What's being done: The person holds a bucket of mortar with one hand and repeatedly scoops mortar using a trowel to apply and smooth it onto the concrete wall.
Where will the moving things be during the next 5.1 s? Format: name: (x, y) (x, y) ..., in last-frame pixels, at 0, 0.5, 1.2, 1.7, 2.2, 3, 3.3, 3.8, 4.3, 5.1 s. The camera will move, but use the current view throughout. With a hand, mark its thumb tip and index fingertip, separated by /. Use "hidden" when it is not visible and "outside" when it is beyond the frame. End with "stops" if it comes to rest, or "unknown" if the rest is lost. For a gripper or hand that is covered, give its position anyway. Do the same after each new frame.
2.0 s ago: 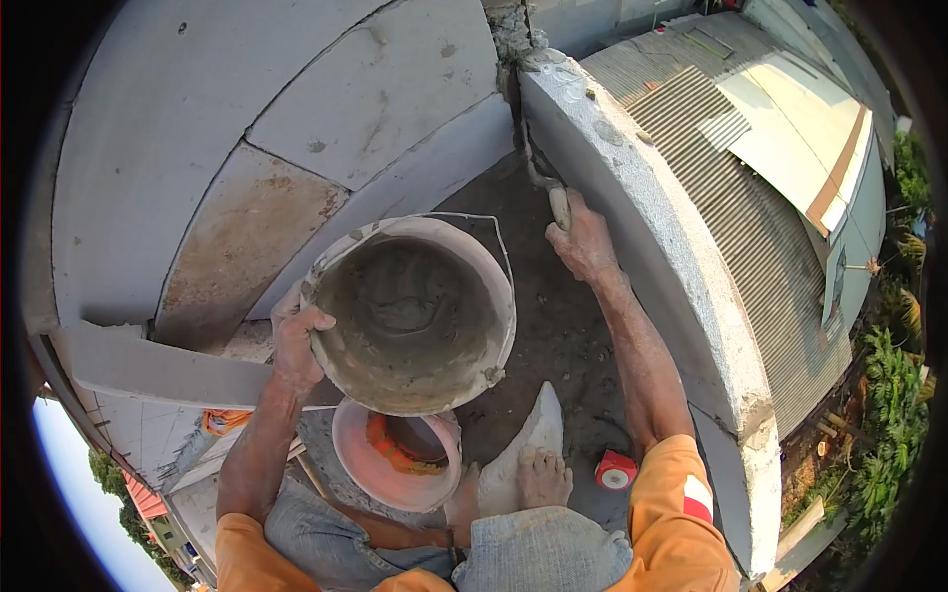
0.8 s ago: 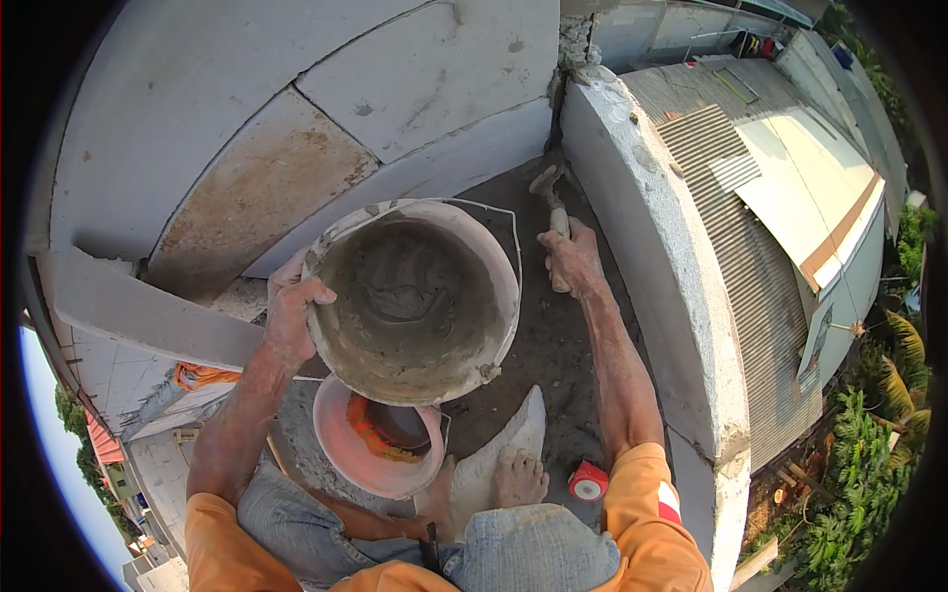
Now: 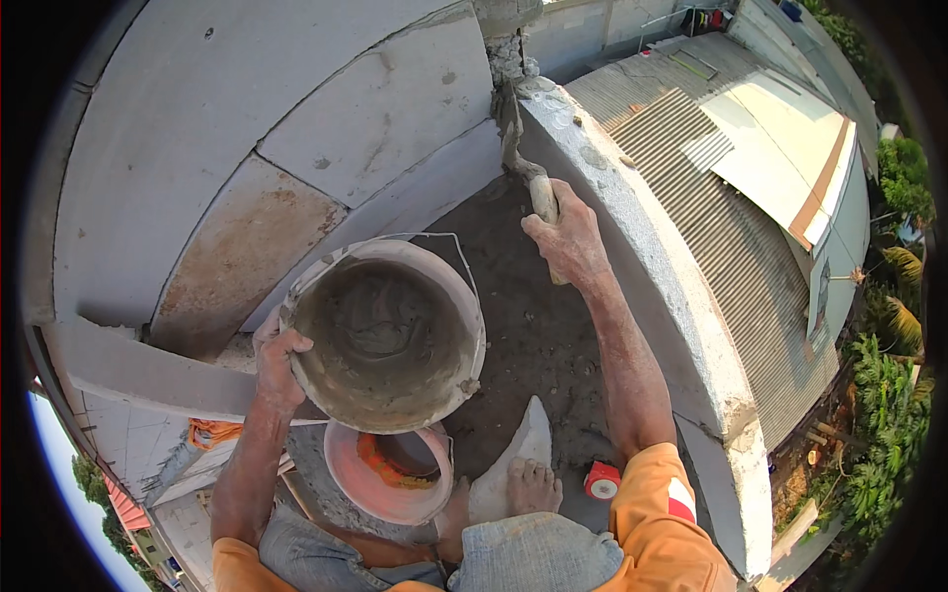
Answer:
pale mortar bucket with wire handle: (384, 334) (385, 335) (405, 331) (409, 331) (405, 319) (447, 306) (440, 303) (457, 302) (451, 302) (439, 308)
wooden-handled masonry trowel: (524, 167) (520, 181) (534, 124) (543, 113) (606, 155) (499, 282) (467, 326) (490, 280) (476, 311) (503, 300)
left hand: (304, 341)/(314, 298) (307, 340)/(316, 298) (328, 330)/(338, 287) (328, 328)/(339, 282) (325, 318)/(336, 273) (400, 292)/(404, 242) (382, 287)/(385, 235) (394, 287)/(403, 241) (389, 285)/(398, 240) (391, 291)/(400, 232)
right hand: (532, 216)/(545, 197) (538, 229)/(553, 210) (561, 170)/(561, 153) (582, 136)/(581, 126) (652, 235)/(654, 182) (546, 325)/(537, 285) (514, 356)/(510, 338) (532, 319)/(532, 295) (525, 338)/(523, 315) (555, 311)/(554, 285)

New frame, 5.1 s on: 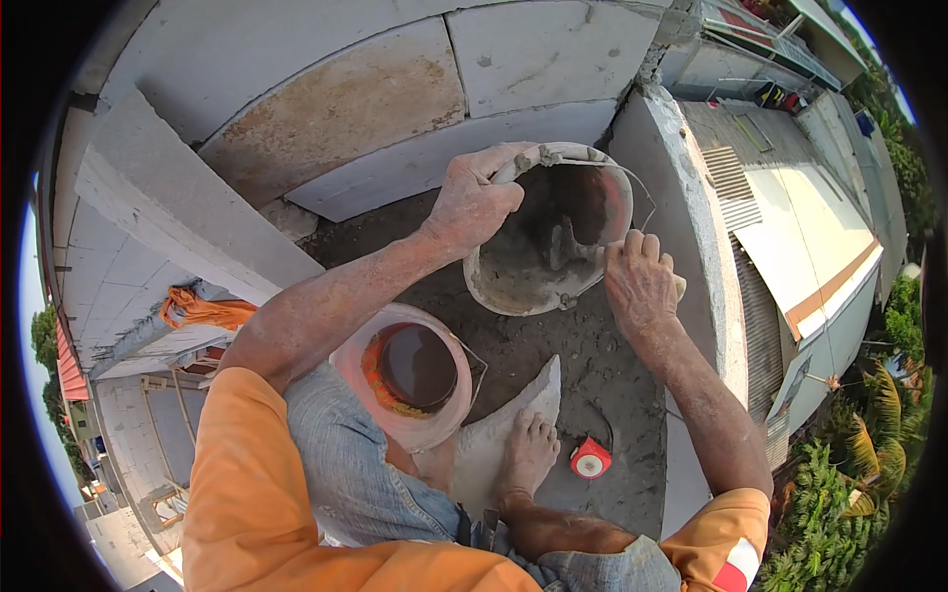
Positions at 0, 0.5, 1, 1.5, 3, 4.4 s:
pale mortar bucket with wire handle: (547, 228) (561, 225) (523, 218) (521, 241) (498, 271) (505, 272)
wooden-handled masonry trowel: (578, 252) (542, 245) (646, 227) (629, 167) (627, 168) (619, 169)
left hand: (512, 195)/(535, 150) (508, 195)/(529, 144) (459, 188)/(470, 154) (460, 211)/(475, 180) (438, 239)/(463, 203) (443, 238)/(468, 204)
right hand: (620, 277)/(626, 254) (573, 285)/(585, 268) (630, 280)/(652, 268) (613, 185)/(612, 207) (614, 186)/(619, 209) (604, 181)/(615, 200)

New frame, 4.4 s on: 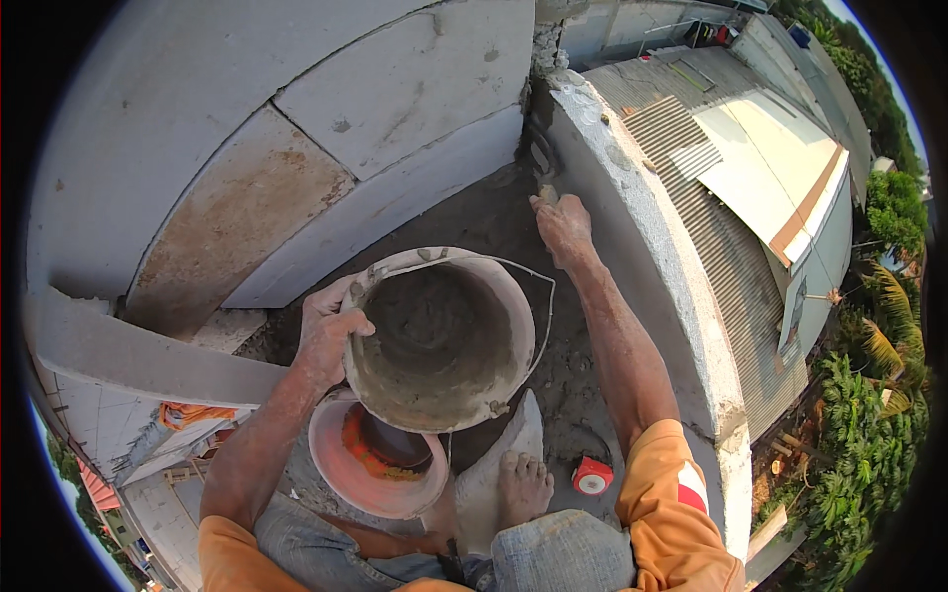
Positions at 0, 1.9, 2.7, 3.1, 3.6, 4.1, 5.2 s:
pale mortar bucket with wire handle: (438, 339) (433, 341) (438, 310) (442, 302) (461, 291) (457, 295) (472, 301)
wooden-handled masonry trowel: (545, 175) (552, 182) (550, 172) (601, 207) (487, 271) (464, 266) (499, 277)
left hand: (364, 325)/(382, 278) (358, 325)/(375, 283) (363, 295)/(375, 255) (372, 287)/(382, 245) (402, 278)/(410, 237) (404, 269)/(414, 225) (429, 274)/(442, 232)
right hand: (531, 195)/(550, 210) (544, 204)/(559, 218) (541, 193)/(562, 207) (581, 257)/(593, 267) (495, 319)/(512, 305) (511, 313)/(509, 297) (548, 333)/(542, 293)

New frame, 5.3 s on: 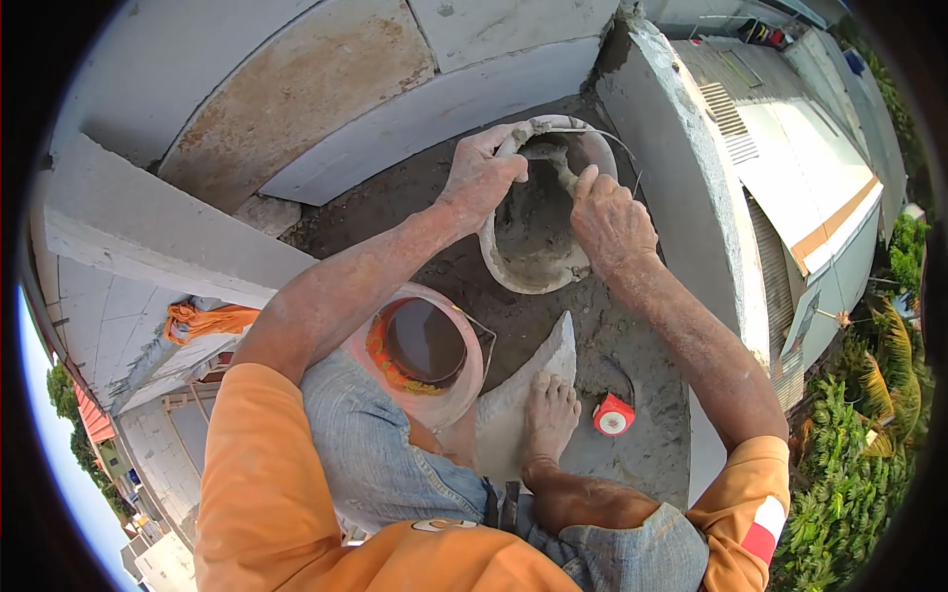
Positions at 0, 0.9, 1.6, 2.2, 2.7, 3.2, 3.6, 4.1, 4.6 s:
pale mortar bucket with wire handle: (545, 204) (537, 201) (541, 206) (541, 212) (511, 189) (474, 192) (429, 209) (413, 218) (412, 214)
wooden-handled masonry trowel: (558, 160) (569, 198) (561, 220) (524, 241) (563, 214) (636, 158) (621, 139) (587, 60) (611, 76)
left hand: (520, 167)/(535, 134) (498, 167)/(512, 136) (514, 170)/(528, 135) (510, 178)/(523, 138) (451, 155)/(466, 126) (399, 165)/(415, 126) (349, 186)/(367, 143) (336, 206)/(351, 162) (333, 198)/(350, 151)
right hand: (599, 218)/(592, 172) (596, 250)/(604, 238) (607, 234)/(608, 216) (571, 267)/(573, 254) (580, 268)/(591, 255) (623, 219)/(628, 212) (610, 192)/(624, 187) (579, 113)/(611, 104) (633, 131)/(646, 118)

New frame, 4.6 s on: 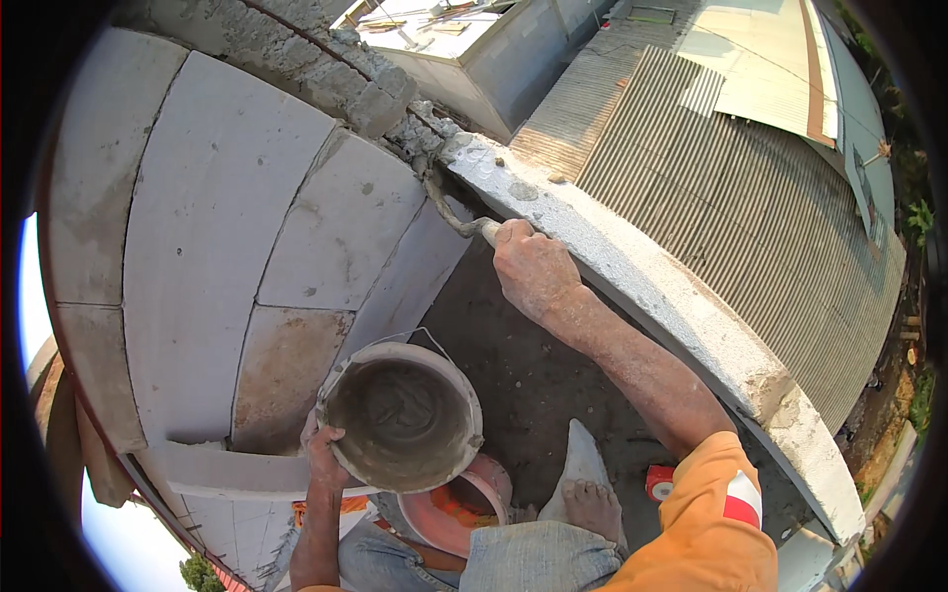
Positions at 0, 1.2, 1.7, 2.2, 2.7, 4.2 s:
pale mortar bucket with wire handle: (400, 416) (403, 417) (396, 423) (398, 428) (395, 426) (398, 392)
wooden-handled masonry trowel: (461, 225) (469, 202) (477, 244) (477, 222) (447, 193) (428, 415)
left hand: (339, 432)/(338, 393) (341, 433)/(341, 396) (335, 438)/(335, 399) (335, 446)/(333, 407) (335, 441)/(334, 402) (338, 411)/(325, 364)
right hand: (514, 254)/(519, 230) (529, 223)/(536, 208) (553, 275)/(553, 241) (518, 258)/(526, 238) (504, 219)/(503, 210) (478, 409)/(476, 393)

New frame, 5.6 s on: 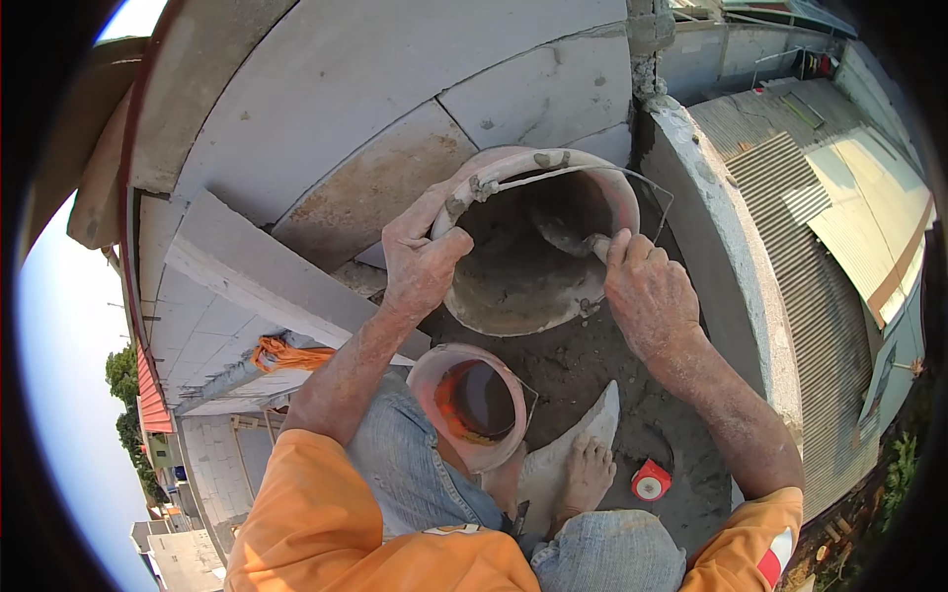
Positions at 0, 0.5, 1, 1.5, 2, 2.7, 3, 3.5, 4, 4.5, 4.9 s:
pale mortar bucket with wire handle: (533, 240) (532, 238) (464, 241) (443, 273) (446, 298) (432, 333) (433, 333) (441, 332) stops
wooden-handled masonry trowel: (581, 244) (523, 280) (564, 266) (666, 108) (656, 122) (682, 32) (705, 2) (673, 64) outside (679, 145) (669, 91)
left hand: (459, 239)/(467, 179) (456, 265)/(476, 197) (371, 254)/(376, 192) (360, 278)/(364, 228) (367, 303)/(376, 251) (345, 344)/(354, 295) (347, 342)/(355, 293) (354, 339)/(365, 296) (355, 343)/(363, 294) (360, 335)/(372, 290) (359, 335)/(366, 292)
right hand: (630, 271)/(640, 252) (568, 325)/(571, 302) (598, 354)/(585, 310) (676, 167)/(697, 143) (688, 194)/(703, 165) (743, 84)/(741, 77) (776, 77)/(771, 57) (734, 118)/(736, 115) (768, 54)/(759, 37) (713, 196)/(716, 190) (711, 137)/(714, 131)

